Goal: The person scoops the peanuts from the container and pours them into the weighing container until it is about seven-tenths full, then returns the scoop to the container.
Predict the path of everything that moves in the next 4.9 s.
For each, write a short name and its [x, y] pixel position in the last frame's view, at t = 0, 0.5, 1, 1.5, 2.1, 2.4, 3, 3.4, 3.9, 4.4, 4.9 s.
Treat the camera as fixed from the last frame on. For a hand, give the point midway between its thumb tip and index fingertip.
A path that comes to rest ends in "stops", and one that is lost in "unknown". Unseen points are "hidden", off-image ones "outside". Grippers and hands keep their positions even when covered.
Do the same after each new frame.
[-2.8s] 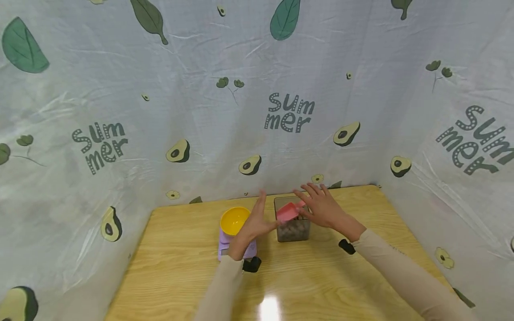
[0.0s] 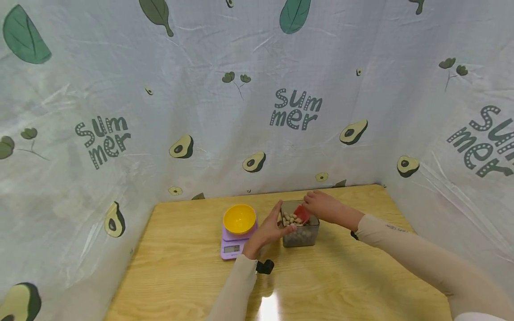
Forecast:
pink plastic scoop: [302, 214] [300, 213] [295, 216] [295, 211] [302, 209] [303, 206] [282, 199] [264, 202] [255, 207] [252, 207] [257, 197]
left hand: [285, 212] [286, 213] [284, 212] [284, 212] [284, 212] [280, 207] [245, 201] [236, 213] [233, 218] stops
right hand: [305, 207] [303, 209] [298, 212] [299, 208] [309, 208] [311, 204] [290, 199] [271, 199] [260, 204] [254, 202] [262, 195]

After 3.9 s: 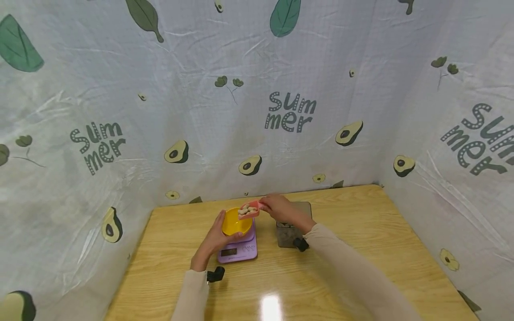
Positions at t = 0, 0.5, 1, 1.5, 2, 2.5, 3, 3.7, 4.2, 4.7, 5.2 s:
pink plastic scoop: [251, 210] [247, 209] [252, 200] [271, 197] [292, 197] [303, 203] [303, 210] [301, 218] [298, 221] [294, 219] [292, 215]
left hand: [230, 221] [229, 222] [227, 218] [234, 204] [264, 204] [282, 210] [283, 213] stops
right hand: [256, 207] [250, 205] [258, 198] [279, 198] [300, 200] [311, 202] [311, 206] [304, 214] [301, 220] [295, 217] [300, 211]

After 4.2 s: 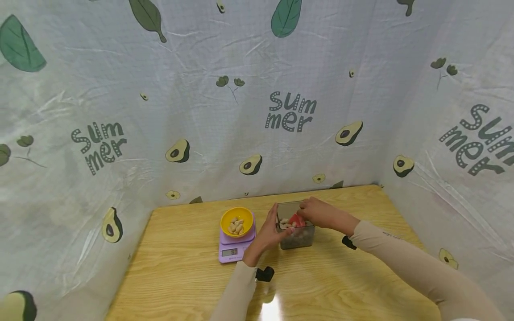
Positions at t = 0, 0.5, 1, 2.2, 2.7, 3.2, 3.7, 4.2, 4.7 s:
pink plastic scoop: [297, 220] [293, 219] [292, 214] [295, 200] [284, 196] [267, 200] [253, 207] [247, 213] [250, 201]
left hand: [282, 214] [281, 214] [281, 215] [269, 202] [247, 201] [231, 212] [228, 222] stops
right hand: [300, 220] [295, 216] [300, 211] [304, 199] [293, 197] [274, 199] [260, 206] [252, 207] [255, 197]

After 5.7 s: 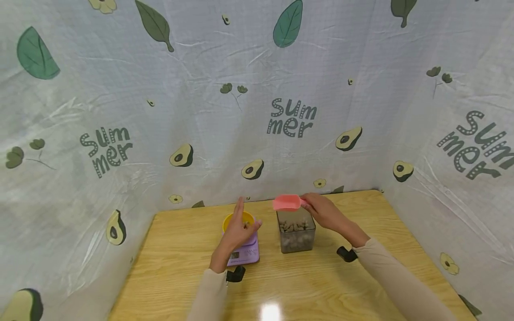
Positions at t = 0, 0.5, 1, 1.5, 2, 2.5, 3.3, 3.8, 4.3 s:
pink plastic scoop: [288, 202] [300, 208] [301, 214] [299, 218] [298, 220] [292, 220] [291, 221] [293, 216] [298, 212]
left hand: [248, 209] [275, 209] [284, 214] stops
right hand: [296, 205] [309, 208] [308, 210] [301, 212] [300, 215] [294, 217] [294, 219] [298, 216] [305, 211]

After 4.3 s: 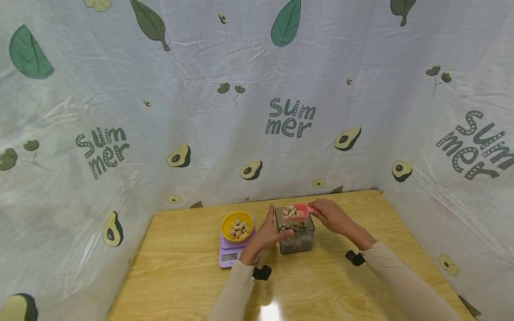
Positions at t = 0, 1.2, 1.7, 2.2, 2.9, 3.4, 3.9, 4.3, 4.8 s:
pink plastic scoop: [296, 212] [272, 203] [258, 205] [250, 213] [245, 218] [249, 211] [257, 208] [270, 205] [290, 199]
left hand: [280, 216] [243, 209] [226, 221] [228, 227] [228, 226] [228, 228] [225, 221] [231, 215] [255, 207]
right hand: [304, 211] [279, 201] [264, 204] [254, 210] [249, 213] [253, 206] [264, 206] [278, 205] [297, 201]

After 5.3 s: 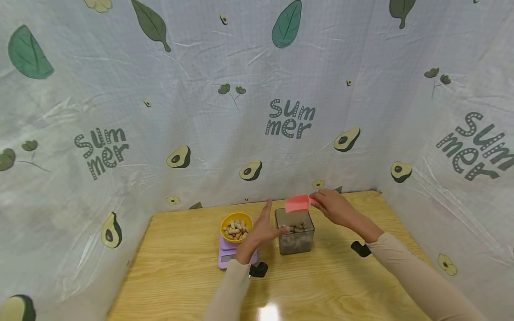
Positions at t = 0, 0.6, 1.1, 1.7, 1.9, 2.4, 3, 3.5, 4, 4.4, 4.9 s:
pink plastic scoop: [298, 203] [300, 211] [300, 218] [298, 224] [298, 226] [297, 224] [292, 226] [292, 224] [287, 219] [288, 216] [290, 214]
right hand: [307, 202] [308, 208] [304, 211] [299, 218] [299, 218] [298, 218] [294, 225] [293, 223] [289, 217] [292, 212] [298, 211]

